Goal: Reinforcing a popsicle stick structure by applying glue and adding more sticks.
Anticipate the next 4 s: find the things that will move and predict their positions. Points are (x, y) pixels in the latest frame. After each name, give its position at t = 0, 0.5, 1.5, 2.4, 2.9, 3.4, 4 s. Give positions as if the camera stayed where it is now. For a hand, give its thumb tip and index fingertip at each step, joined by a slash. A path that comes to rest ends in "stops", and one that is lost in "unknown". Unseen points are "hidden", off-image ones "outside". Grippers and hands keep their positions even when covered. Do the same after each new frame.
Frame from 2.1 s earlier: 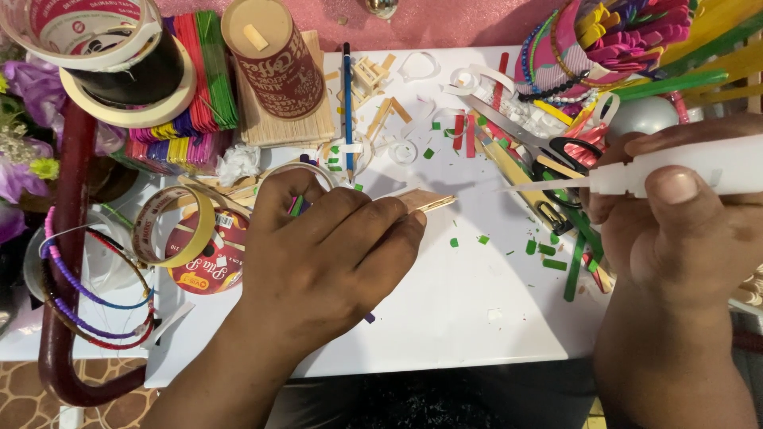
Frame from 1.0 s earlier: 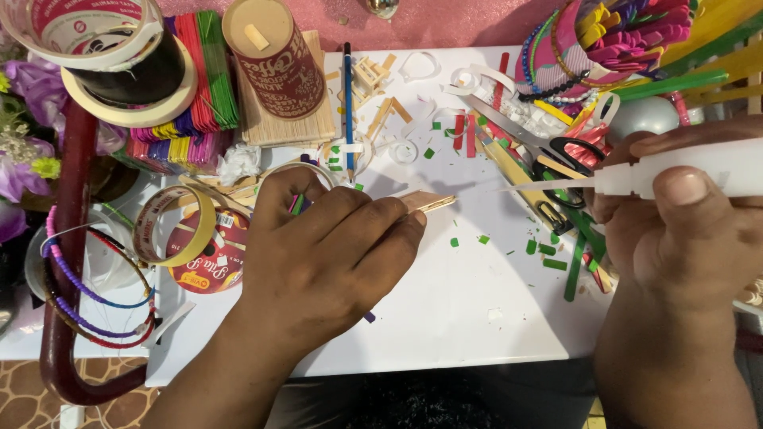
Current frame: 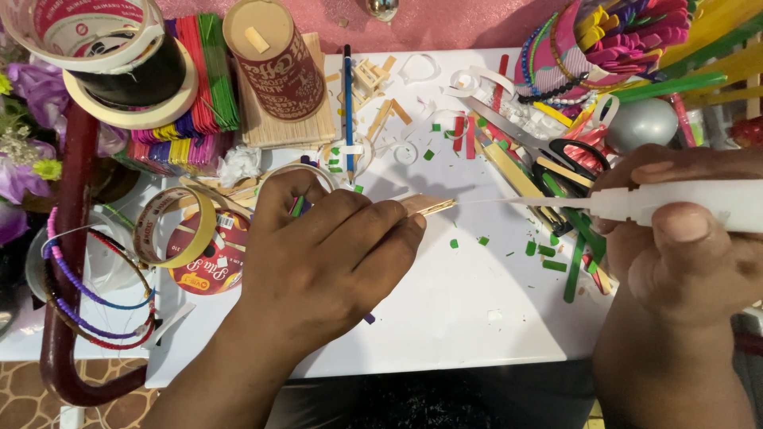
wooden popsicle stick panel: (424, 204) (430, 222) (424, 251) (425, 256) (444, 222) stops
white glue bottle with long nozzle: (689, 200) (712, 179) (717, 143) (717, 132) (738, 138) (725, 174) (702, 176)
left hand: (414, 200)/(404, 235) (410, 217)/(408, 225) (420, 209)/(405, 203) (423, 217)/(419, 206) (421, 225)/(423, 227) (424, 219)/(426, 227) (424, 224)/(427, 231)
right hand: (674, 208)/(656, 185) (720, 182)/(676, 158) (730, 141)/(675, 120) (727, 127)/(679, 116) outside/(702, 136) (754, 173)/(699, 150) (705, 173)/(670, 161)

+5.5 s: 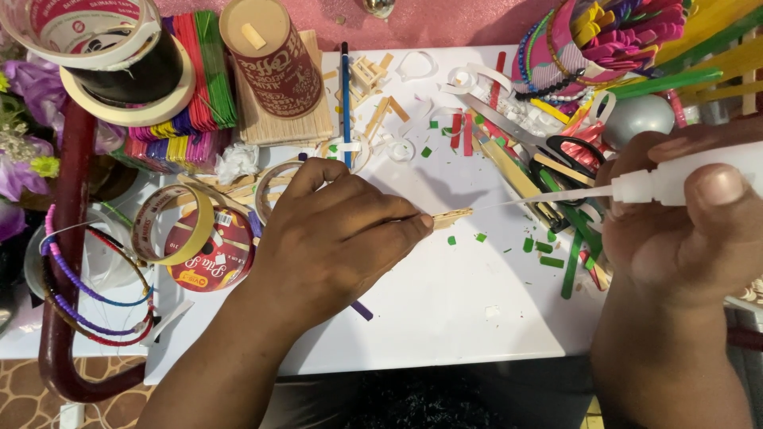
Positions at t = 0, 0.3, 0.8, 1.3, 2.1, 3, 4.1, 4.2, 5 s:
wooden popsicle stick panel: (442, 219) (442, 220) (438, 229) (425, 260) (428, 262) (431, 264) (461, 239) (466, 250) (494, 234)
white glue bottle with long nozzle: (694, 178) (691, 178) (703, 179) (706, 179) (704, 177) (707, 177) (640, 122) (650, 119) (601, 206)
left hand: (421, 218)/(422, 226) (419, 217)/(423, 225) (421, 225)/(419, 223) (426, 223)/(419, 219) (426, 220)/(415, 215) (427, 221)/(418, 215) (453, 260)/(448, 282) (448, 284)/(445, 304) (482, 223)/(452, 217)
right hand: (699, 174)/(663, 161) (697, 172)/(663, 164) (715, 173)/(674, 160) (727, 176)/(681, 158) (716, 176)/(674, 155) (717, 176)/(675, 155) (630, 134)/(647, 76) (635, 133)/(639, 81) (527, 244)/(527, 197)

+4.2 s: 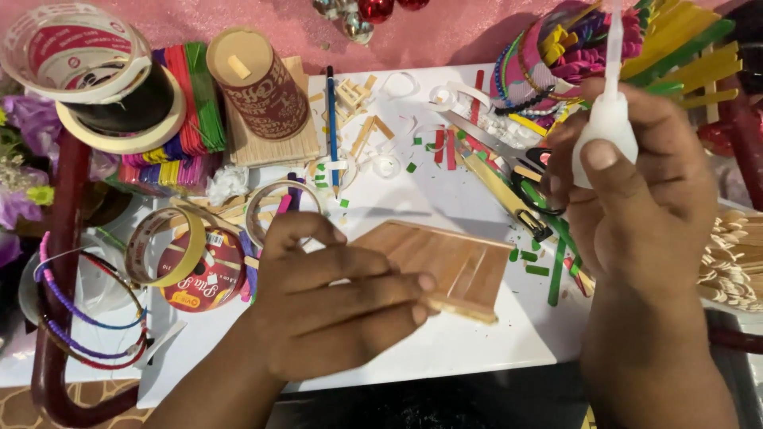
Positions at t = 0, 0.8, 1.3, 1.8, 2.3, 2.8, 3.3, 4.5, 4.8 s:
wooden popsicle stick panel: (439, 263) (469, 246) (479, 248) (454, 220) (433, 204) (430, 180) (448, 188) (455, 196) (459, 198)
white glue bottle with long nozzle: (607, 135) (570, 217) (563, 212) (592, 190) (598, 188) (618, 180) (698, 158) (651, 201) (648, 199)
left hand: (423, 297)/(421, 317) (458, 237)/(429, 232) (479, 246)/(452, 208) (391, 212)/(382, 205) (369, 214)/(358, 207) (385, 227)/(375, 228) (400, 238)/(395, 228) (403, 230)/(392, 220) (408, 233)/(398, 223)
right hand: (594, 148)/(595, 100) (503, 256)/(500, 210) (503, 230)/(500, 221) (520, 199)/(534, 186) (587, 182)/(590, 169) (606, 190)/(633, 149) (735, 181)/(651, 188) (656, 209)/(619, 178) (655, 206)/(620, 181)

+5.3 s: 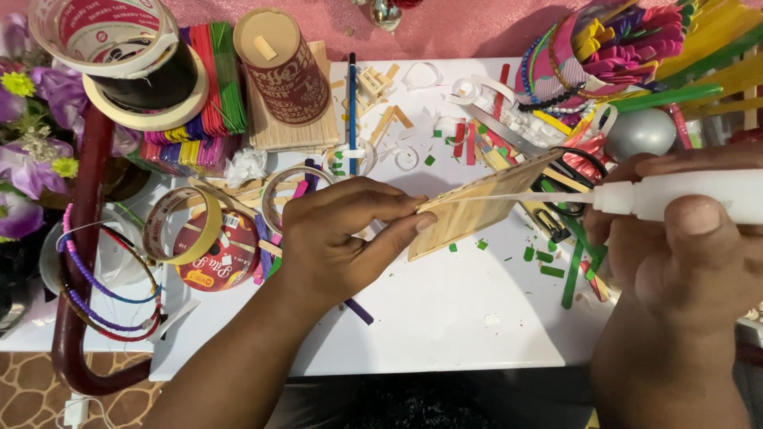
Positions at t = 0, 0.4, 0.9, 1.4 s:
wooden popsicle stick panel: (475, 207) (476, 208) (470, 232) (449, 252)
white glue bottle with long nozzle: (682, 195) (678, 195) (704, 174) (613, 124)
left hand: (426, 219)/(417, 208) (429, 221)/(418, 208) (422, 217)/(416, 209) (413, 205)/(408, 204)
right hand: (685, 202)/(648, 169) (662, 200)/(638, 169) (722, 181)/(675, 151) (602, 137)/(621, 117)

